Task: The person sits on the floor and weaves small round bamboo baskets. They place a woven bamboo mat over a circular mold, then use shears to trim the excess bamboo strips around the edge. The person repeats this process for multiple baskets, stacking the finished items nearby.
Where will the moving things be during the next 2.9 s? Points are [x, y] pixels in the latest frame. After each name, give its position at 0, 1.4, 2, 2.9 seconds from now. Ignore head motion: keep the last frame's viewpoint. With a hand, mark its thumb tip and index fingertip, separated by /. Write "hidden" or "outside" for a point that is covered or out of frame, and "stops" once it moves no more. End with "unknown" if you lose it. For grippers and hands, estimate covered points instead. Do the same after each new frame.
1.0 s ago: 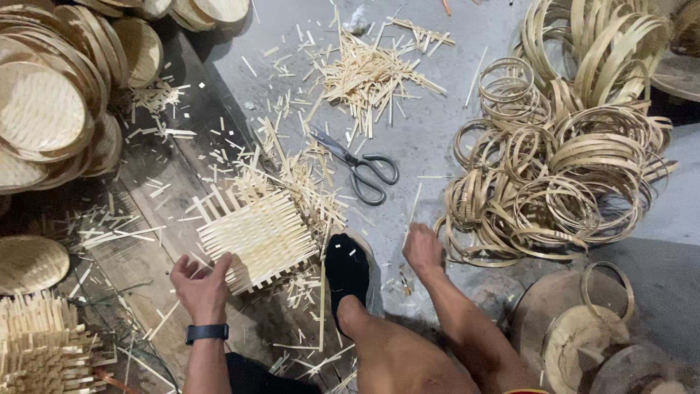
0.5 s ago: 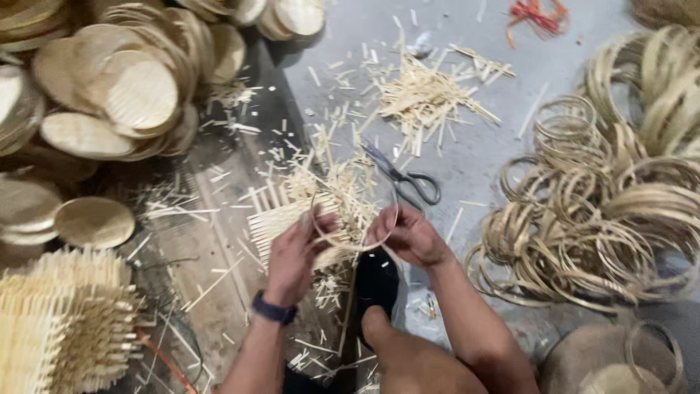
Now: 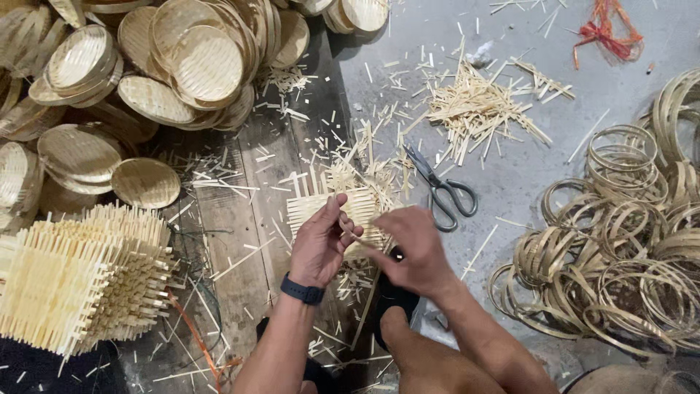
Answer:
thin bamboo ring: [364, 227] [347, 221] [354, 251] [349, 251]
left hand: [329, 202]/[345, 201] [298, 201]/[316, 213] [323, 216]/[323, 227] [320, 220]/[316, 238]
right hand: [366, 245]/[374, 222] [393, 205]/[373, 211] [373, 209]/[386, 231] [364, 208]/[379, 226]

